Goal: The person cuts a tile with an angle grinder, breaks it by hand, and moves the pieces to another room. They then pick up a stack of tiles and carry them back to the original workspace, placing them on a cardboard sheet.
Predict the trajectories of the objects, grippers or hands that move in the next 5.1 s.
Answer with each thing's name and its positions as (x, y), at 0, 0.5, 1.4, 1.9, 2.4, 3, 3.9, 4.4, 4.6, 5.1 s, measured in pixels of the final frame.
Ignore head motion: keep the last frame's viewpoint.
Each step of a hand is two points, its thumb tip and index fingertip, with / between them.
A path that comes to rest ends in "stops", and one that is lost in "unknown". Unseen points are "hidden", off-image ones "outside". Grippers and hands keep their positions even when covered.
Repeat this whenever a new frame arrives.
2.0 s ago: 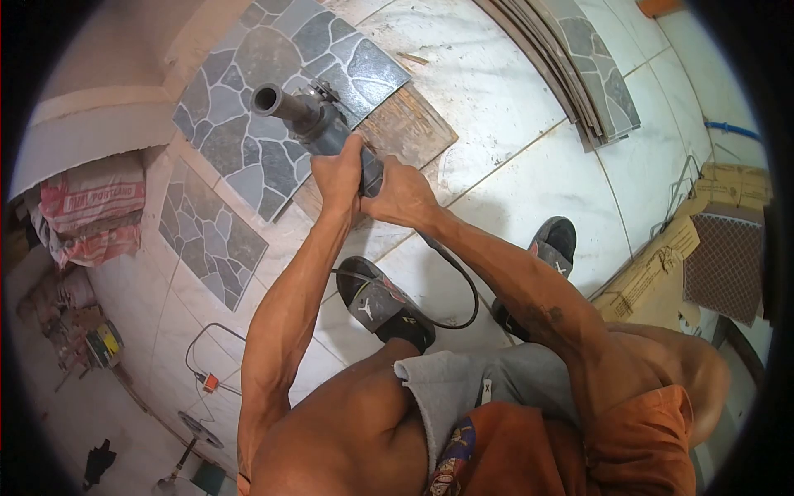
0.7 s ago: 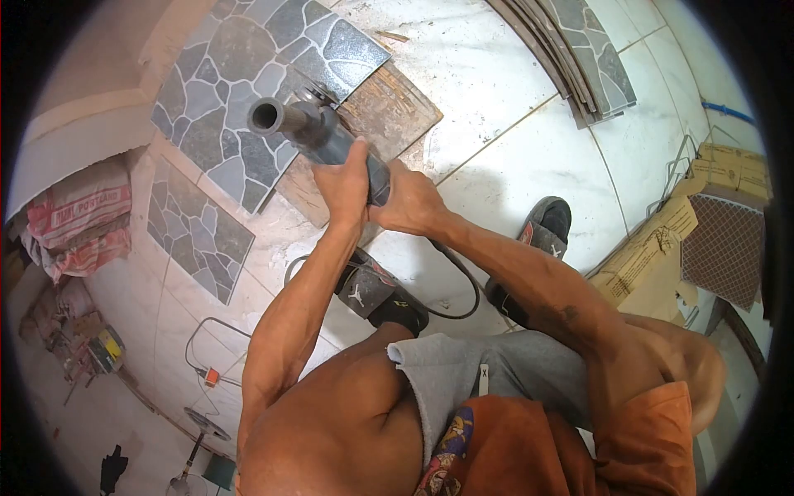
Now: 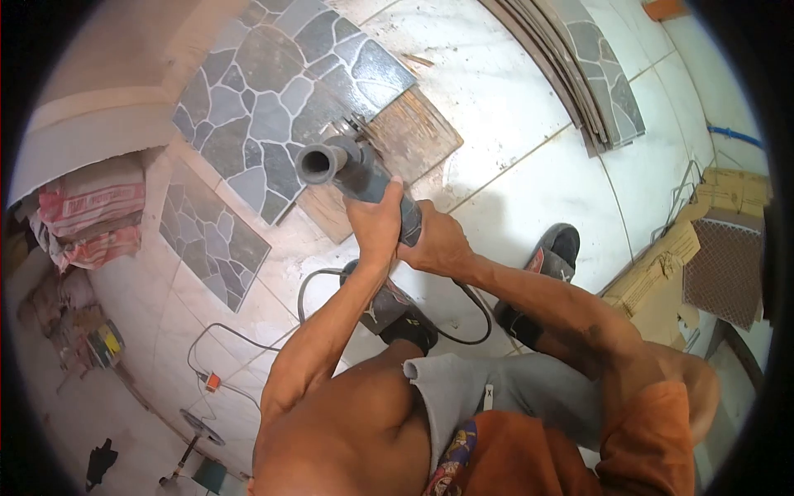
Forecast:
angle grinder: (366, 180) (259, 90) (222, 36) (223, 38) (225, 41) (235, 50) (243, 57) (252, 63) stops
left hand: (395, 180)/(385, 181) (281, 87)/(286, 97) (241, 30)/(245, 40) (240, 30)/(246, 41) (246, 33)/(247, 43) (257, 43)/(259, 52) (264, 51)/(269, 60) (273, 58)/(277, 70) (277, 61)/(283, 74) (279, 61)/(283, 74)
right hand: (395, 245)/(419, 216) (292, 150)/(320, 119) (244, 78)/(269, 63) (241, 78)/(272, 64) (245, 83)/(275, 70) (263, 93)/(287, 78) (274, 101)/(297, 86) (276, 113)/(309, 91) (282, 119)/(313, 97) (284, 117)/(315, 96)

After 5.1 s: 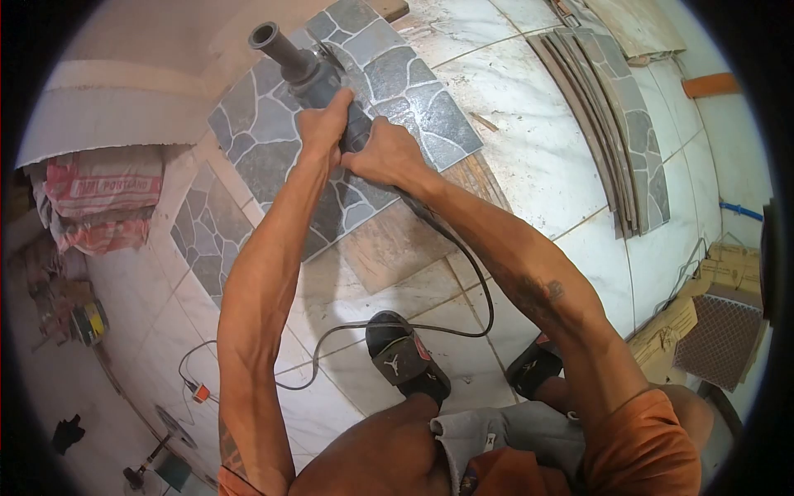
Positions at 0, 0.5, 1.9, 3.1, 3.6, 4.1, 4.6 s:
angle grinder: (324, 91) (345, 119) (373, 158) (372, 156) (385, 176) (361, 140) (369, 154)
left hand: (351, 92)/(349, 105) (372, 121)/(373, 138) (399, 163)/(399, 175) (397, 159)/(396, 172) (413, 182)/(412, 190) (388, 141)/(386, 153) (394, 157)/(394, 170)
right hand: (349, 158)/(381, 140) (371, 192)/(401, 167) (394, 232)/(421, 205) (396, 232)/(422, 203) (408, 250)/(434, 226) (385, 213)/(414, 188) (398, 228)/(421, 205)

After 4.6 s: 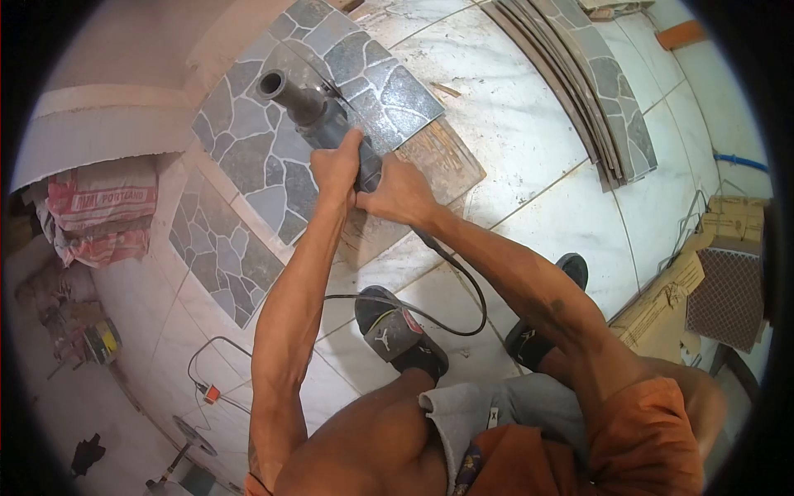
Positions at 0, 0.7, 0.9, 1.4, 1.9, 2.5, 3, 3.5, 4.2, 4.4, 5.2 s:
angle grinder: (331, 131) (353, 152) (354, 153) (373, 178) (366, 167) (373, 174) (390, 199) (403, 213) (372, 172) (380, 182) (380, 182)
left hand: (355, 131)/(358, 144) (378, 153)/(380, 163) (379, 154)/(380, 165) (399, 177)/(397, 181) (392, 168)/(392, 177) (398, 173)/(395, 179) (417, 197)/(411, 199) (429, 210)/(418, 208) (396, 174)/(395, 181) (406, 183)/(403, 188) (405, 180)/(402, 184)
right hand: (364, 196)/(388, 174) (385, 223)/(411, 195) (387, 224)/(412, 195) (402, 246)/(424, 218) (400, 235)/(422, 209) (404, 243)/(425, 218) (419, 264)/(442, 236) (431, 273)/(450, 246) (403, 241)/(426, 217) (408, 249)/(431, 226) (409, 250)/(434, 223)

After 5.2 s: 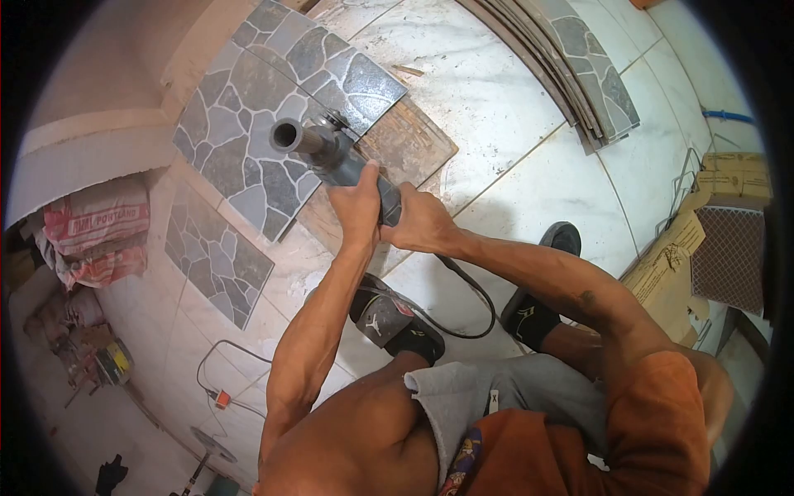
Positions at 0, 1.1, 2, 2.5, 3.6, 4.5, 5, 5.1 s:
angle grinder: (347, 167) (360, 182) (355, 182) (306, 153) outside outside outside outside
left hand: (371, 162)/(370, 167) (385, 176)/(380, 178) (378, 178)/(370, 176) (325, 151)/(333, 156) (345, 220)/(346, 210) (350, 219)/(349, 209) (359, 211)/(359, 201) (361, 210)/(360, 200)
right hand: (383, 231)/(408, 202) (397, 243)/(418, 211) (391, 245)/(414, 212) (349, 225)/(360, 184) (404, 11)/outside (378, 26)/(398, 3) (370, 19)/outside (367, 30)/(379, 7)

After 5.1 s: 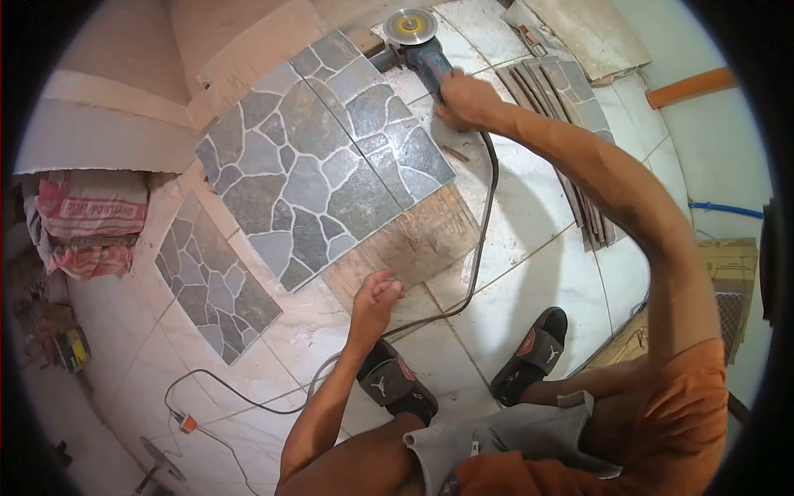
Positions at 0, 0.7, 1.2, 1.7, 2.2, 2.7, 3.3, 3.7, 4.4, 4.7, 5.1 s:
large gray stone-pattern tile: (298, 172) (298, 172) (298, 172) (298, 172) (291, 179) (290, 177) (289, 178) (275, 177) (281, 177) (274, 187) (269, 220)
narrow stone-pattern tile strip: (375, 114) (374, 113) (361, 107) (521, 79) (623, 119) (626, 147) (606, 145) (601, 142) (598, 136) stops
left hand: (397, 285)/(393, 272) (403, 287)/(398, 274) (395, 291)/(391, 280) (296, 270)/(289, 262) (262, 250)/(272, 257) (257, 245)/(273, 246) (250, 245)/(261, 244) (209, 245)/(226, 245) (213, 245)/(230, 244) (210, 245)/(226, 247) (211, 279)/(227, 279)
right hand: (438, 108)/(453, 87) (423, 179)/(442, 163) (408, 149)/(420, 146) (598, 112)/(584, 116) (668, 167)/(655, 167) (667, 194)/(651, 196) (633, 202)/(634, 214) (630, 201)/(630, 211) (472, 192)/(469, 203) (372, 202)/(363, 205) (373, 260)/(373, 269)

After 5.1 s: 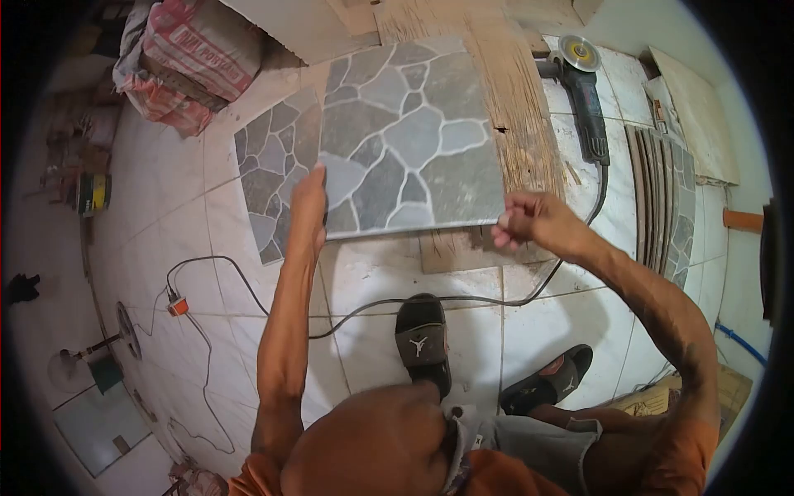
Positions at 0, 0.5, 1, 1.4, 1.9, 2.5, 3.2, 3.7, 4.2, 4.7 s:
large gray stone-pattern tile: (407, 139) (299, 186) (293, 183) (286, 179) stops
left hand: (317, 164)/(328, 173) (248, 236)/(256, 239) (245, 233)/(253, 234) (249, 223)/(254, 234) (249, 220)/(245, 225) (397, 229)/(390, 213) outside unknown
right hand: (506, 217)/(501, 225) (383, 242)/(392, 240) (369, 243)/(371, 241) (357, 254)/(353, 244) (361, 238)/(362, 233) (448, 240)/(446, 235) unknown

